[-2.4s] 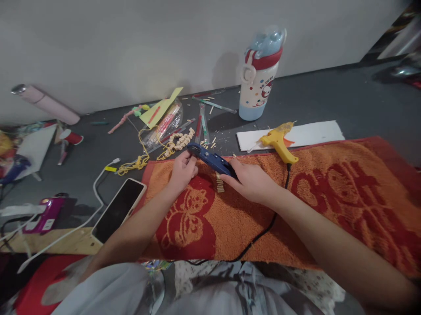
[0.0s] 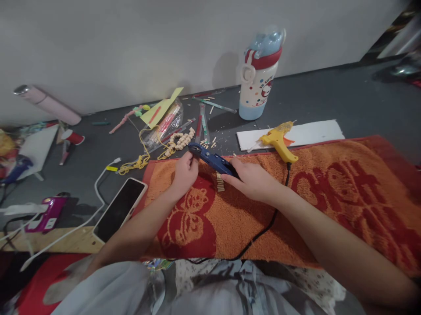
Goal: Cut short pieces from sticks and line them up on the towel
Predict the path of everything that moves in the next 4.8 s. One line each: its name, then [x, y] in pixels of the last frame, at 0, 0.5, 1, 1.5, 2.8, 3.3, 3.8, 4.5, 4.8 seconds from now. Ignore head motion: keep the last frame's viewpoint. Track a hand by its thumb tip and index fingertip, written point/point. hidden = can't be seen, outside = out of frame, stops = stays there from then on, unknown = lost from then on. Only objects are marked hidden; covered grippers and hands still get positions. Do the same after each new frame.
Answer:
left hand: [199, 157]/[201, 158] [199, 153]/[198, 162] [200, 153]/[200, 156] [199, 156]/[202, 157] [201, 156]/[200, 158] [201, 157]/[200, 158] [202, 156]/[200, 160] [200, 156]/[192, 162] [200, 156]/[190, 163]

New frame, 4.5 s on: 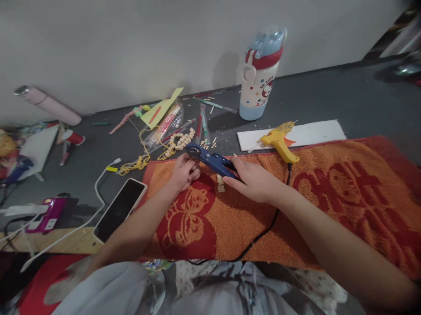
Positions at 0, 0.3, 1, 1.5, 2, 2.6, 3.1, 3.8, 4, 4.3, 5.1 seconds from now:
left hand: [201, 157]/[192, 163] [201, 157]/[191, 163] [201, 155]/[194, 162] [202, 152]/[197, 157] [200, 154]/[199, 159] stops

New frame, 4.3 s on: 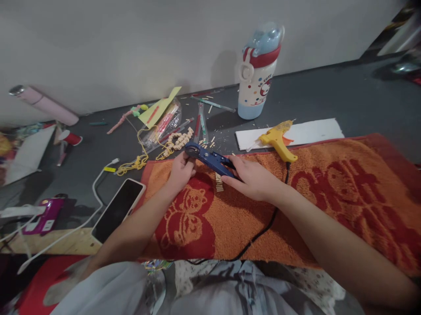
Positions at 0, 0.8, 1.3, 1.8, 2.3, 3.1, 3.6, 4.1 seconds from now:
blue cutting pliers: [210, 159] [211, 160] [211, 159] [209, 148] [211, 146] [211, 147] stops
left hand: [200, 155]/[195, 159] [198, 158]/[198, 160] [200, 154]/[198, 158] [220, 156]/[219, 153] [225, 151]/[224, 153] stops
right hand: [222, 177]/[225, 160] [222, 177]/[225, 164] [221, 175]/[226, 165] [219, 166]/[222, 162] [219, 164]/[222, 159] [220, 165]/[222, 161] stops

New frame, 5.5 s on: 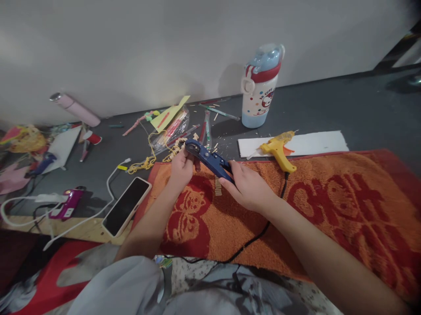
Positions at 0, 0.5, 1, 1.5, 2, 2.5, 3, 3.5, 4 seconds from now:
left hand: [197, 153]/[198, 159] [198, 152]/[193, 161] [201, 158]/[190, 163] [201, 162]/[191, 164] [200, 155]/[196, 160] [221, 167]/[225, 157] [220, 166]/[224, 159] stops

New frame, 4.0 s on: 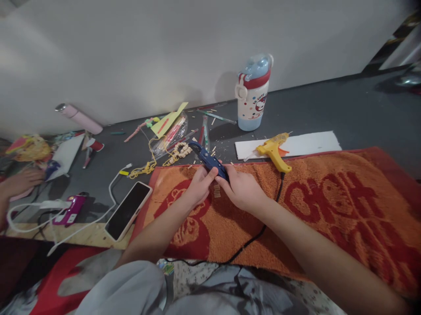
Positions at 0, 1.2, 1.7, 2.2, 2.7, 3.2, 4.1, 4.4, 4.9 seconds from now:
blue cutting pliers: [209, 160] [223, 173] [220, 178] [217, 182] [215, 182] [224, 162] stops
left hand: [219, 168]/[221, 163] [153, 243]/[159, 246] [104, 247]/[109, 240] [99, 236]/[108, 229] [93, 245]/[98, 240] [199, 189]/[199, 185] [200, 159]/[203, 156] [187, 157]/[191, 153] [212, 178]/[226, 166]
right hand: [218, 177]/[222, 168] [229, 178]/[221, 189] unknown

